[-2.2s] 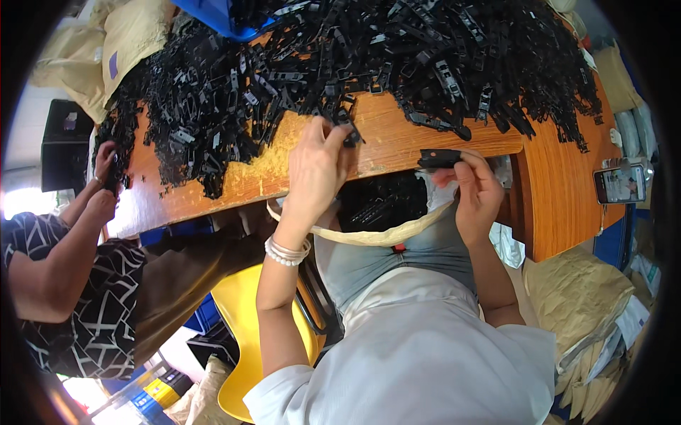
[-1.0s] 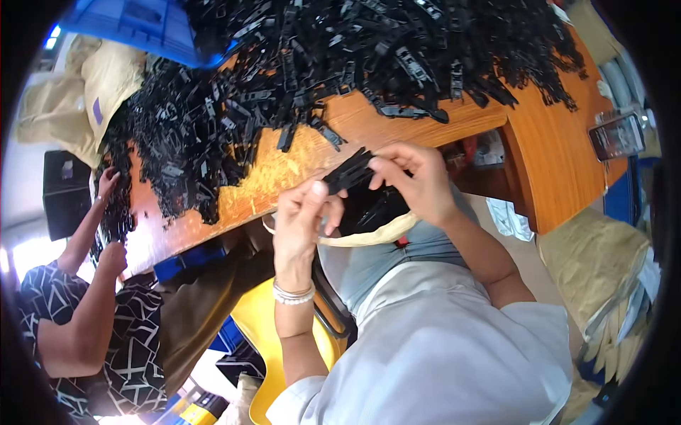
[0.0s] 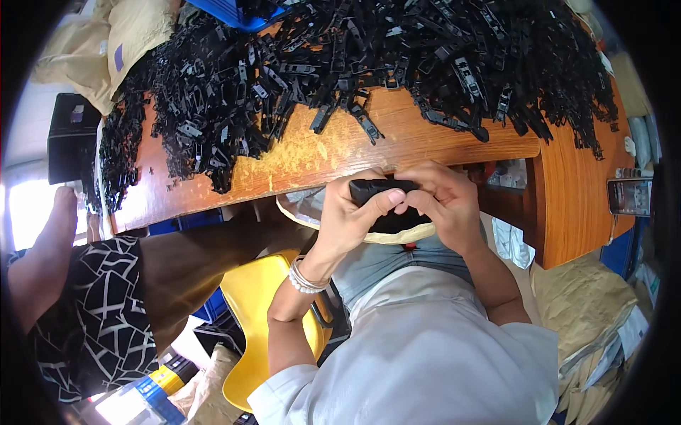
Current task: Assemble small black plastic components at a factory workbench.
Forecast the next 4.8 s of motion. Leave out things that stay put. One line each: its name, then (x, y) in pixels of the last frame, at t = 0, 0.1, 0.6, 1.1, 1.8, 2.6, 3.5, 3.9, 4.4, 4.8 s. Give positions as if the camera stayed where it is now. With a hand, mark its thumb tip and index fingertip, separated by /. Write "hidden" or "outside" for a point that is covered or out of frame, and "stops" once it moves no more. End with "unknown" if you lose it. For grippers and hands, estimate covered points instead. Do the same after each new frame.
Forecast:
black plastic buckle housing: (381, 190) (381, 181) (416, 180) (405, 173) (392, 190) (402, 193) hidden hidden hidden hidden
black curved plastic lever: hidden hidden hidden (282, 46) (390, 165) (393, 184) hidden hidden hidden hidden
black plastic buckle housing: hidden hidden hidden hidden hidden hidden hidden hidden (327, 110) (378, 151)
left hand: (400, 192)/(394, 198) (395, 186)/(388, 197) (316, 22)/(313, 17) (271, 60)/(267, 58) (373, 173)/(386, 175) (399, 209)/(390, 178) (320, 106)/(319, 101) (358, 104)/(348, 105) (334, 116)/(321, 106) (380, 162)/(380, 129)
right hand: (406, 195)/(401, 172) (407, 190)/(399, 167) (434, 188)/(427, 175) (426, 183)/(420, 165) (415, 192)/(411, 175) (410, 191)/(409, 166) (419, 202)/(413, 191) (479, 179)/(475, 172) (553, 112)/(562, 115) (564, 142)/(572, 130)

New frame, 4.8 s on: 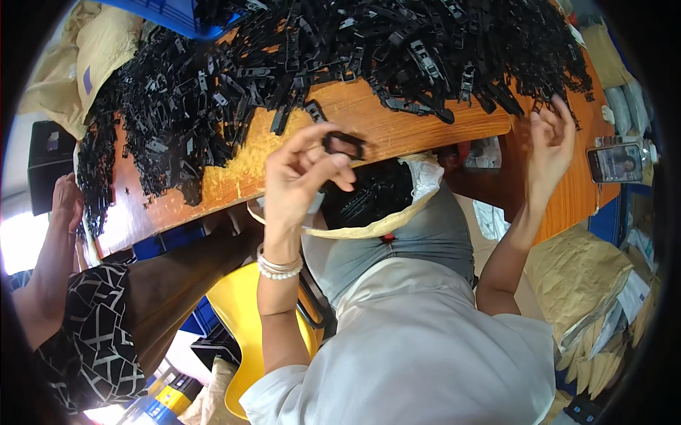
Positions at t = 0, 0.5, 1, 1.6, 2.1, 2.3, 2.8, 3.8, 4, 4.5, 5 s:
black plastic buckle housing: (344, 146) (377, 162) (378, 163) (394, 136) (369, 150) (360, 150) (355, 156) (389, 162) (383, 159) (371, 161) (372, 173)
black slotted plastic insert: (317, 114) (317, 114) (317, 114) (330, 107) (365, 138) (356, 138) hidden hidden hidden hidden hidden
black curved plastic lever: hidden hidden hidden hidden hidden hidden hidden hidden (275, 92) (354, 142) (355, 147)
left hand: (346, 156)/(343, 123) (375, 183)/(365, 146) (353, 164)/(351, 136) (329, 126)/(318, 110) (356, 166)/(354, 140) (360, 150)/(362, 146) (375, 163)/(373, 165) (241, 60)/(242, 54) (279, 96)/(277, 73) (343, 172)/(354, 134) (344, 161)/(355, 148)
right hand: (541, 119)/(549, 107) (397, 179)/(388, 164) (392, 178)/(384, 159) (410, 146)/(406, 135) (393, 142)/(390, 144) (385, 150)/(387, 151) (380, 158)/(376, 135) (408, 163)/(402, 150) (403, 156)/(396, 142) (397, 158)/(391, 138) (392, 172)/(390, 153)

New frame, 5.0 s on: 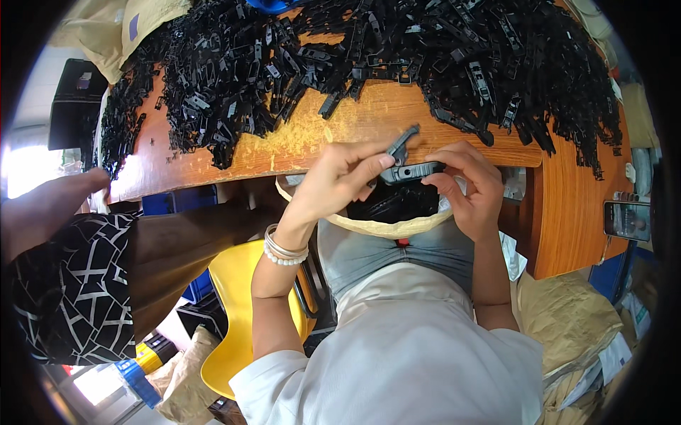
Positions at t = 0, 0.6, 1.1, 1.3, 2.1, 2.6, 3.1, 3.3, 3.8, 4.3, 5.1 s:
black curved plastic lever: (399, 145) (400, 165) hidden hidden hidden hidden hidden hidden hidden hidden hidden
black plastic buckle housing: hidden hidden hidden hidden hidden (304, 96) (314, 98) (318, 101) (406, 161) (423, 177) (471, 161)
small black plastic clip: hidden hidden hidden hidden hidden hidden hidden hidden (501, 146) (433, 175) hidden
black slotted plastic insert: (454, 120) (454, 120) (454, 120) (454, 120) (454, 120) (454, 120) (454, 120) (454, 120) (454, 120) (454, 120) (439, 130)
left hand: (387, 156)/(398, 146) (405, 200)/(399, 159) (322, 125)/(322, 116) (280, 95)/(279, 89) (279, 82)/(273, 76) (305, 101)/(293, 99) (321, 111)/(307, 105) (327, 117)/(309, 102) (404, 179)/(400, 140) (423, 193)/(419, 159) (431, 141)/(423, 130)
right hand: (430, 175)/(432, 157) (419, 182)/(417, 151) (425, 184)/(417, 173) (429, 187)/(420, 178) (579, 160)/(583, 153) (569, 147)/(578, 133) (565, 132)/(563, 116) (563, 133)/(558, 116) (513, 160)/(515, 143) (439, 197)/(431, 178) (485, 173)/(482, 159)

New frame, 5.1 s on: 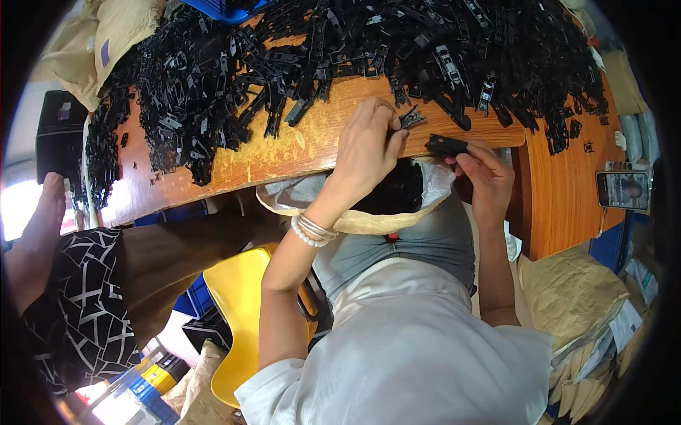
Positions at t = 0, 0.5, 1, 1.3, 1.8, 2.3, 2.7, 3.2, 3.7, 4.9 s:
black plastic buckle housing: (447, 146) (422, 145) (394, 157) (401, 148) (403, 144) (405, 142) (383, 145) (375, 162) (373, 161) hidden
black slotted plastic insert: (409, 119) (410, 134) hidden hidden hidden hidden hidden hidden hidden hidden
black curved plastic lever: hidden hidden hidden hidden hidden (272, 2) (363, 126) (367, 142) (370, 151) hidden
left hand: (403, 132)/(393, 121) (390, 123)/(407, 147) (412, 164)/(404, 167) (392, 137)/(380, 150) outside (280, 1)/(268, 7) (352, 152)/(369, 102) (374, 178)/(372, 112) (380, 175)/(372, 122) (270, 96)/(270, 105)
right hand: (463, 156)/(458, 143) (437, 153)/(435, 143) (416, 165)/(416, 141) (416, 156)/(410, 137) (419, 150)/(414, 136) (421, 148)/(417, 136) (410, 153)/(403, 128) (398, 162)/(392, 129) (395, 165)/(392, 135) (546, 113)/(551, 110)

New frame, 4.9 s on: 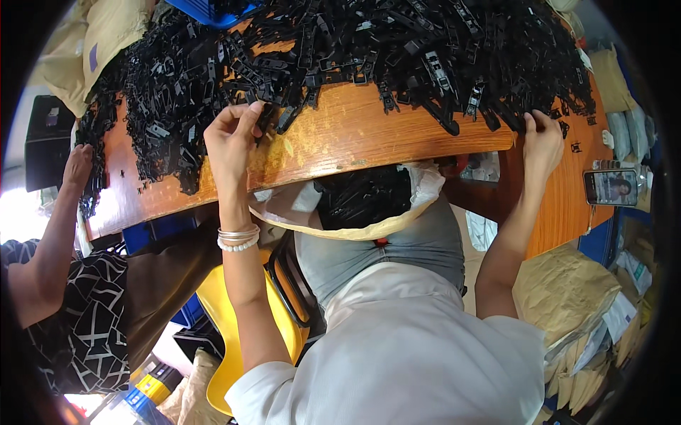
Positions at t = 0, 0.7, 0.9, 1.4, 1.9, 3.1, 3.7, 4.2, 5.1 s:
black U-shaped plastic frame: (264, 116) (348, 153) (347, 160) (364, 141) (378, 127) stops
small black plastic clip: hidden (392, 147) (367, 156) (546, 139) (523, 138) (372, 173) hidden hidden hidden
black plastic buckle housing: hidden hidden hidden hidden hidden (363, 170) (426, 157) (428, 143) (376, 145)
left hand: (258, 103)/(257, 112) (353, 169)/(343, 131) (356, 176)/(342, 139) (422, 190)/(426, 169) (371, 135)/(372, 127) (375, 194)/(375, 152) (380, 141)/(388, 136) (372, 100)/(367, 94) (373, 157)/(375, 147)
right hand: (532, 115)/(537, 111) (407, 157)/(405, 140) (383, 165)/(373, 154) (541, 140)/(544, 132) (516, 145)/(520, 134) (389, 184)/(385, 174) (423, 174)/(426, 156) (439, 159)/(440, 144) (403, 153)/(403, 146)

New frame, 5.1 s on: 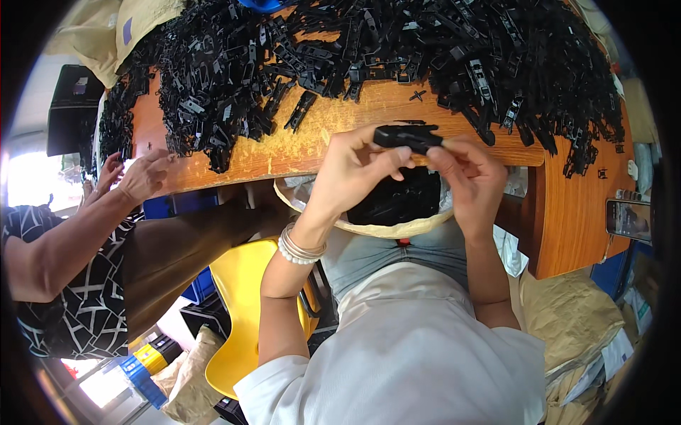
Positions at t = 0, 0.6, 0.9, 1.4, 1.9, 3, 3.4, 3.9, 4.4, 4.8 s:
black plastic buckle housing: (410, 140) (401, 139) (439, 148) (444, 158) (434, 160) (398, 182) (400, 186) (395, 187) hidden hidden
black curved plastic lever: hidden hidden hidden hidden (309, 12) (394, 156) (400, 161) (394, 177) hidden hidden
left hand: (406, 152)/(409, 143) (415, 144)/(410, 149) (329, 24)/(332, 21) (323, 6)/(319, 0) (310, 19)/(306, 9) (381, 157)/(390, 156) (393, 196)/(393, 150) (395, 208)/(393, 175) (425, 129)/(428, 105) (423, 200)/(439, 180)
right hand: (435, 151)/(436, 145) (422, 153)/(419, 132) (457, 160)/(452, 141) (458, 170)/(457, 154) (451, 169)/(448, 154) (419, 192)/(413, 167) (414, 185)/(414, 155) (412, 190)/(411, 164) (431, 170)/(413, 167) (433, 160)/(420, 156)

